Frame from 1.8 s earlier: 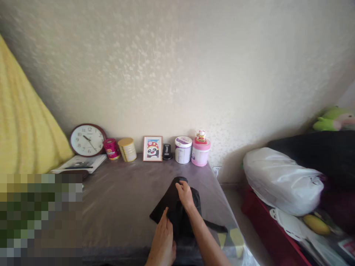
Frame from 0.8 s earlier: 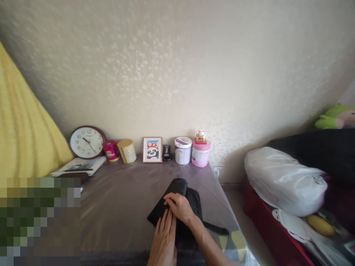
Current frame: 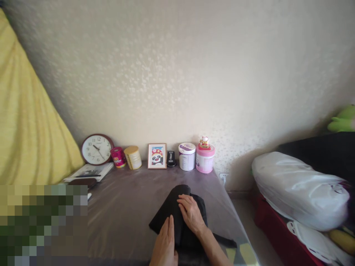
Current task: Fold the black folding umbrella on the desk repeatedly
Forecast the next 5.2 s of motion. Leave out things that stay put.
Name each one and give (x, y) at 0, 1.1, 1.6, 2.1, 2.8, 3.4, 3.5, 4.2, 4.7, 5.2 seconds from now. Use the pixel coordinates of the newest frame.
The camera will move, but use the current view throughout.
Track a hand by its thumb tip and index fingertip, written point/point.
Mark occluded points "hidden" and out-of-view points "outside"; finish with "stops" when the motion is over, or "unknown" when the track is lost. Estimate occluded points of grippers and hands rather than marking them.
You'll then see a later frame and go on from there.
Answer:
black folding umbrella: (179, 218) (187, 222) (183, 224) (184, 221) (185, 226) (183, 227) (182, 227) (181, 224) (184, 224) (187, 225)
left hand: (167, 255)/(172, 218) (161, 247)/(168, 222) (169, 250)/(170, 224) (171, 255)/(168, 221) (172, 258)/(170, 223) (171, 260)/(169, 228) (169, 259)/(166, 230) (170, 259)/(177, 223) (169, 263)/(176, 223) (168, 260)/(175, 222)

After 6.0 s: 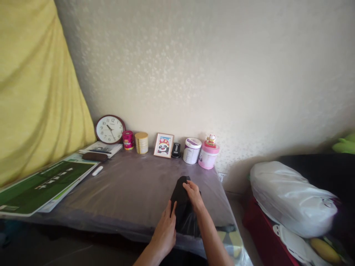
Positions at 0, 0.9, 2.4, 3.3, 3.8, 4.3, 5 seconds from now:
left hand: (168, 232)/(175, 204) (176, 224)/(180, 208) (171, 225)/(174, 203) (168, 232)/(173, 202) (168, 233)/(172, 203) (168, 235)/(171, 204) (168, 229)/(171, 207)
right hand: (183, 183)/(182, 182) (173, 190)/(169, 189) (178, 189)/(173, 188) (199, 193)/(198, 195) (198, 188)/(195, 192) (182, 181)/(182, 180) (179, 202)/(171, 189)

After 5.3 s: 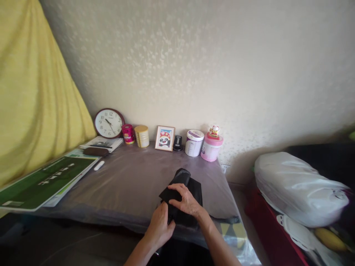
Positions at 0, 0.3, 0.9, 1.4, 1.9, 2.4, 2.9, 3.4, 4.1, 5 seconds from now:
right hand: (172, 202)/(169, 187) (170, 202)/(168, 189) (173, 183)/(169, 184) (185, 169)/(183, 167) (203, 180)/(200, 177) (198, 191)/(198, 190) (185, 182)/(185, 178) (175, 182)/(176, 177) (172, 183)/(169, 186) (179, 172)/(176, 170)

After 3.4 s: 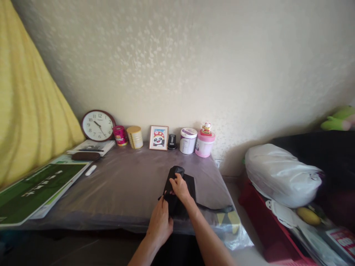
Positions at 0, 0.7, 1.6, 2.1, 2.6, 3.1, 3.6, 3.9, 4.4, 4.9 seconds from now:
left hand: (167, 218)/(169, 196) (170, 210)/(167, 194) (169, 212)/(167, 193) (170, 211)/(167, 191) (167, 216)/(166, 191) (166, 216)/(167, 193) (168, 213)/(161, 190) (166, 215)/(166, 199) (168, 211)/(168, 192) (168, 212)/(168, 192)
right hand: (171, 179)/(172, 174) (169, 180)/(166, 184) (175, 170)/(172, 168) (197, 182)/(194, 184) (185, 179)/(184, 177) (172, 176)/(174, 172) (168, 181)/(166, 180) (168, 183)/(165, 182) (167, 185)/(163, 185) (172, 171)/(169, 170)

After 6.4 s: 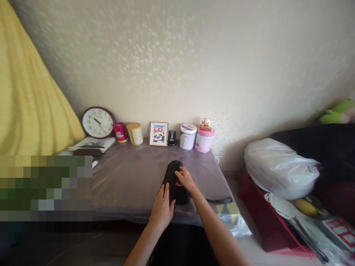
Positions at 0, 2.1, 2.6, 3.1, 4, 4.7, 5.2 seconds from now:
black folding umbrella: (173, 184) (180, 186) (185, 187) (187, 188) (189, 190) (188, 194) (187, 193)
right hand: (176, 172)/(177, 167) (188, 171)/(186, 169) (192, 176)/(192, 172) unknown

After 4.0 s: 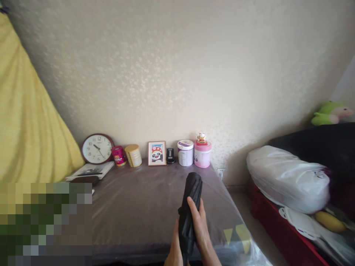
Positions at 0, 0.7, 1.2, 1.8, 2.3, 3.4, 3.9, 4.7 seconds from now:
black folding umbrella: (189, 214) (188, 219) (187, 219) (186, 212) (184, 210) (183, 213) (181, 212) (175, 208)
left hand: (190, 259)/(177, 223) (186, 263)/(177, 218) (185, 264)/(178, 216) (185, 237)/(170, 211) (176, 234)/(178, 207) (174, 243)/(174, 213) (166, 249)/(173, 216) (153, 233)/(157, 208)
right hand: (190, 199)/(191, 195) (191, 199)/(188, 199) (189, 200)/(187, 199) (188, 201)/(186, 200) (188, 206)/(190, 196) (182, 200)/(181, 198) (181, 208)/(174, 203) (213, 205)/(210, 205)

